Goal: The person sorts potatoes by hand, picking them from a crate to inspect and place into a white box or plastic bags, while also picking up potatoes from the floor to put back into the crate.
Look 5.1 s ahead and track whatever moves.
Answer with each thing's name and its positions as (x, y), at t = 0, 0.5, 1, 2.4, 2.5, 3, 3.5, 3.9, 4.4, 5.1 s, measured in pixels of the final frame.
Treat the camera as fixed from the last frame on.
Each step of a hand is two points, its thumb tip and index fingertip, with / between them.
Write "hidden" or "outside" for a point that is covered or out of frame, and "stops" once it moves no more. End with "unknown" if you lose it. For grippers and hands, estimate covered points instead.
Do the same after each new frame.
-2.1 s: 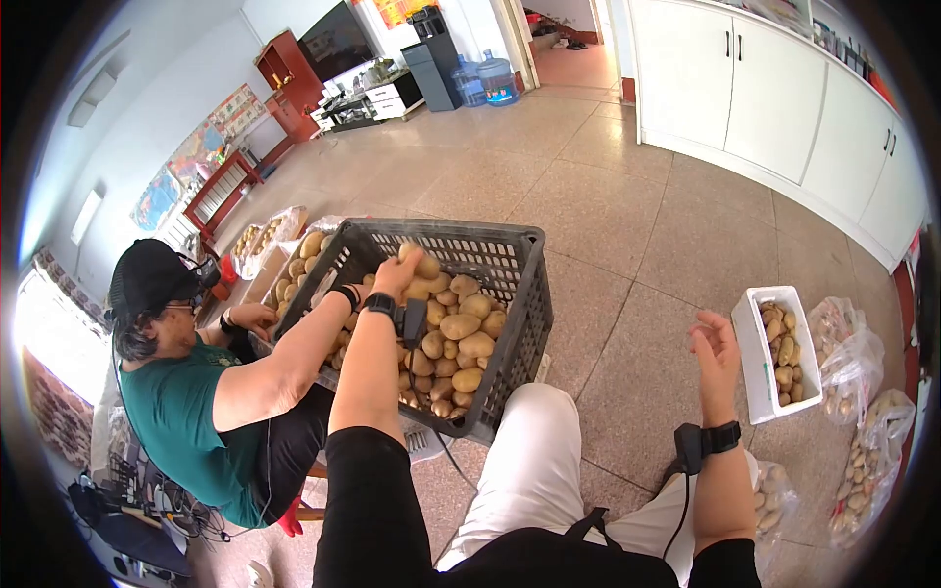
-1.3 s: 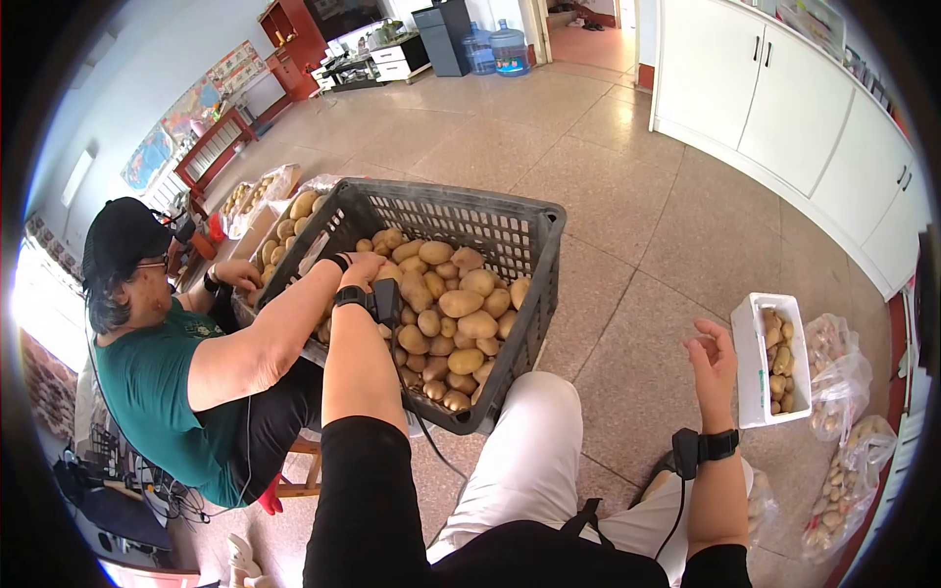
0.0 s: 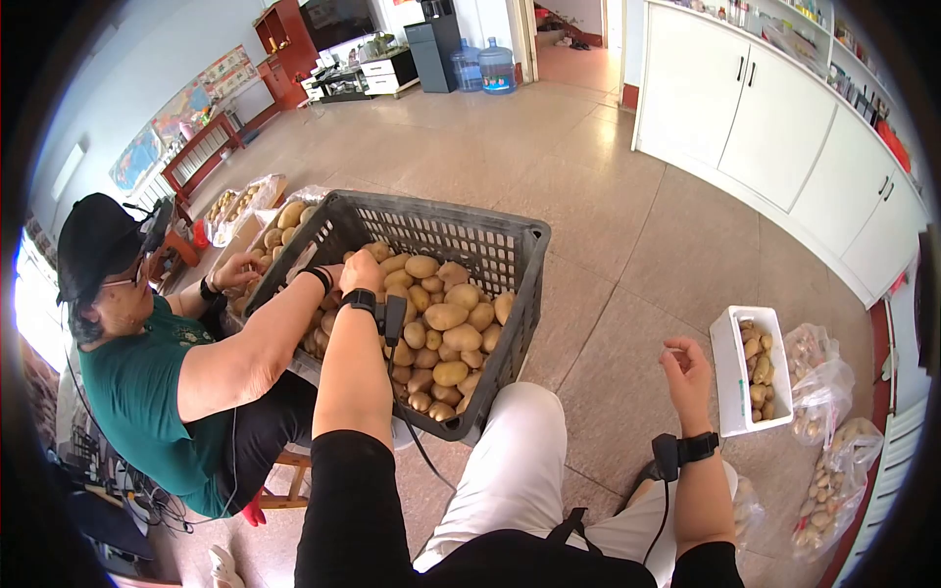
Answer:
left hand: (382, 269)/(370, 264) (385, 267)/(379, 254) (394, 222)/(385, 206) (614, 334)/(607, 319) (616, 333)/(608, 317) (620, 337)/(616, 322) (624, 340)/(620, 326) stops
right hand: (667, 356)/(670, 345) (778, 379)/(775, 372) (705, 571)/(701, 569) (699, 534)/(696, 538) (700, 535)/(697, 538) (668, 526)/(679, 523) (647, 535)/(651, 535) (640, 543)/(637, 546) (648, 540)/(654, 540) (655, 537)/(681, 540)

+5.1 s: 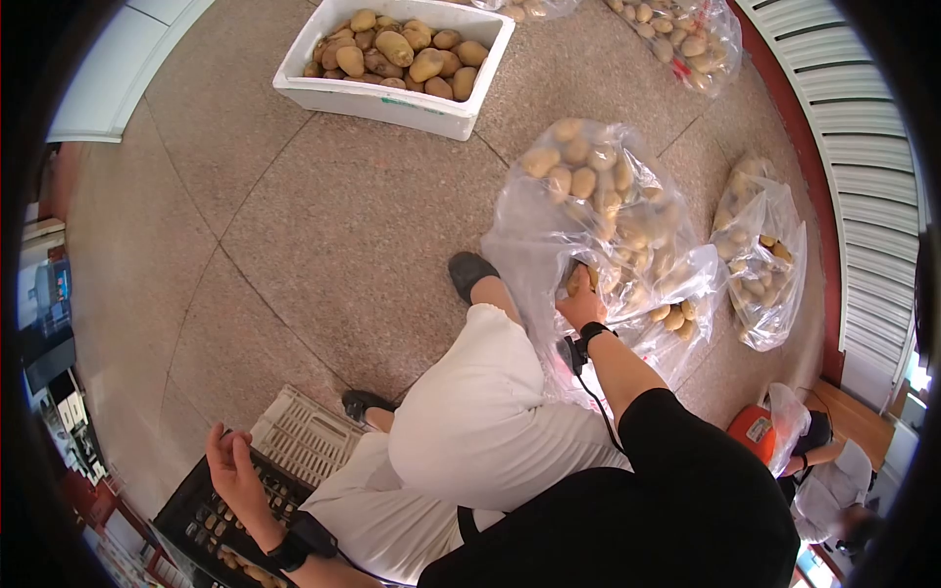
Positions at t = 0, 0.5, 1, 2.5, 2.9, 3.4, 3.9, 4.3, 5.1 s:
small round potato: hidden hidden hidden hidden hidden hidden (525, 279) (256, 512) (239, 489)
left hand: (235, 439)/(221, 423) (236, 440)/(225, 424) (237, 439)/(224, 424) (238, 448)/(223, 430) (237, 449)/(224, 432) (237, 453)/(222, 436) (242, 476)/(228, 454) (242, 521)/(225, 479) (214, 494)/(237, 468)
right hand: (562, 304)/(588, 265) (551, 307)/(561, 271) (562, 314)/(560, 303) (566, 308)/(565, 284) (565, 301)/(568, 283) (554, 308)/(564, 295) (525, 278)/(512, 260) (223, 512)/(268, 498) (250, 504)/(222, 477)

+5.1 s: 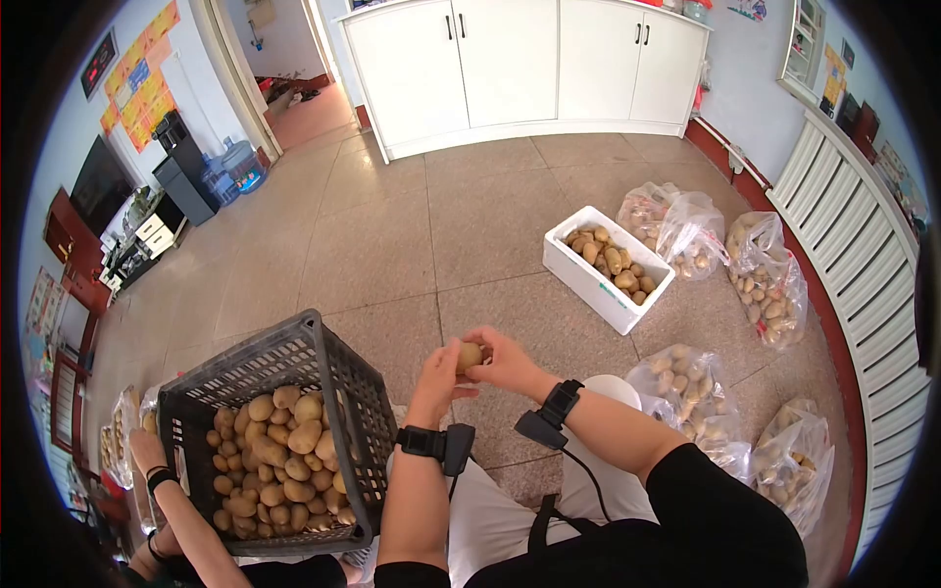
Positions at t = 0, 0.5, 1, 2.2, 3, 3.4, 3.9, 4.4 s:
small round potato: (468, 357) (453, 352) (435, 368) (439, 368) (441, 364) (439, 369) (450, 381) (457, 388)
large oblong potato: hidden hidden hidden hidden hidden (650, 449) (611, 286) (466, 322)
left hand: (455, 341)/(472, 352) (450, 340)/(453, 338) (416, 335)/(426, 349) (424, 331)/(436, 341) (426, 329)/(439, 338) (425, 331)/(438, 341) (439, 337)/(456, 349) (441, 331)/(477, 351)
right hand: (468, 367)/(466, 343) (513, 322)/(510, 311) (670, 379)/(667, 380) (645, 437)/(655, 427) (627, 448)/(644, 436) (645, 461)/(658, 446) (614, 301)/(607, 282) (462, 336)/(470, 307)

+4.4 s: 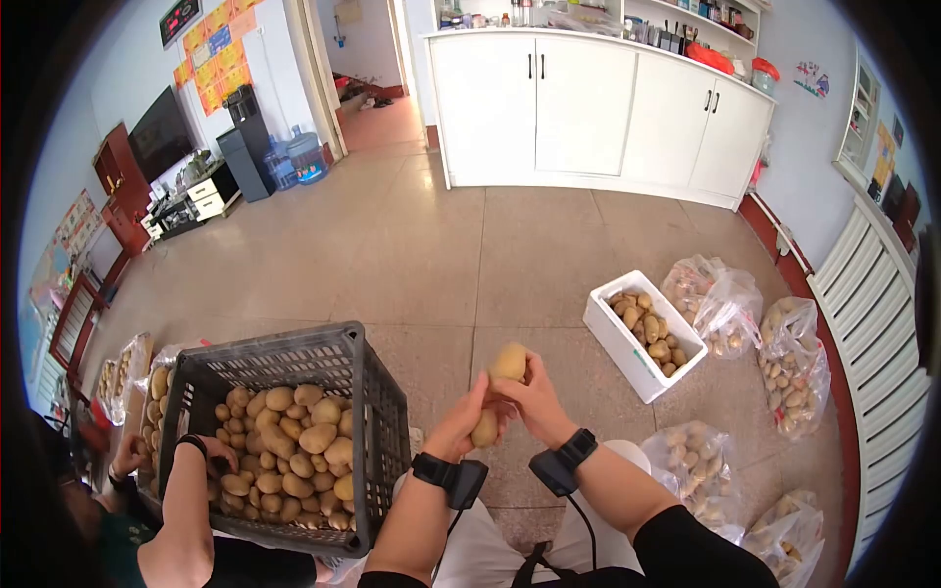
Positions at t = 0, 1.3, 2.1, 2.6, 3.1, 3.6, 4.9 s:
large oblong potato: (507, 367) (508, 390) (515, 392) (509, 384) (501, 391) stops
left hand: (481, 372)/(511, 397) (515, 410)/(499, 378) (495, 383)/(496, 386) (504, 387)/(511, 399) (505, 389)/(506, 393) (510, 391)/(506, 383) (502, 387)/(499, 380)
right hand: (502, 381)/(512, 354) (509, 383)/(503, 387) (515, 388)/(514, 369) (504, 403)/(517, 360) (500, 410)/(502, 366) unknown

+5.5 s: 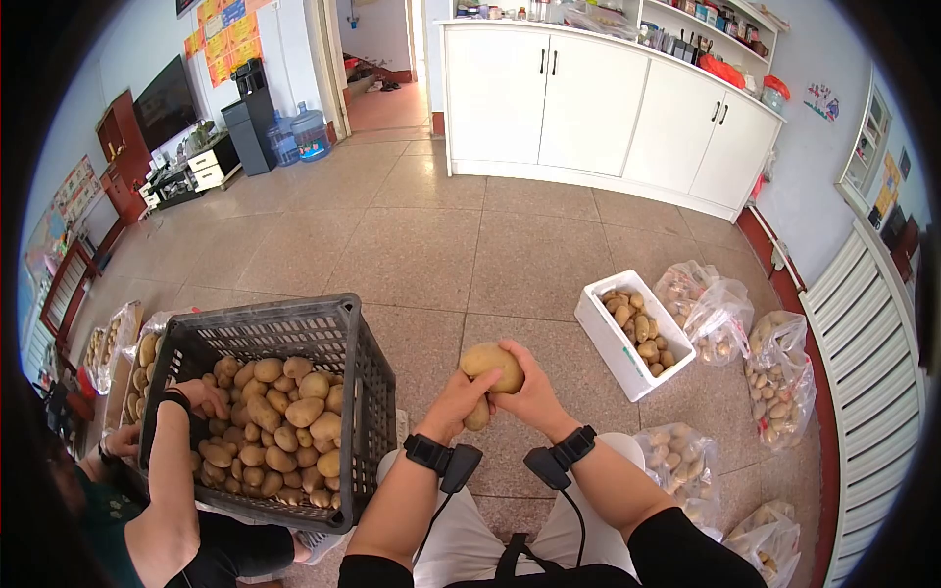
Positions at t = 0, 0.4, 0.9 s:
right hand: (492, 394)/(503, 344) (495, 384)/(505, 343) (501, 372)/(501, 352)

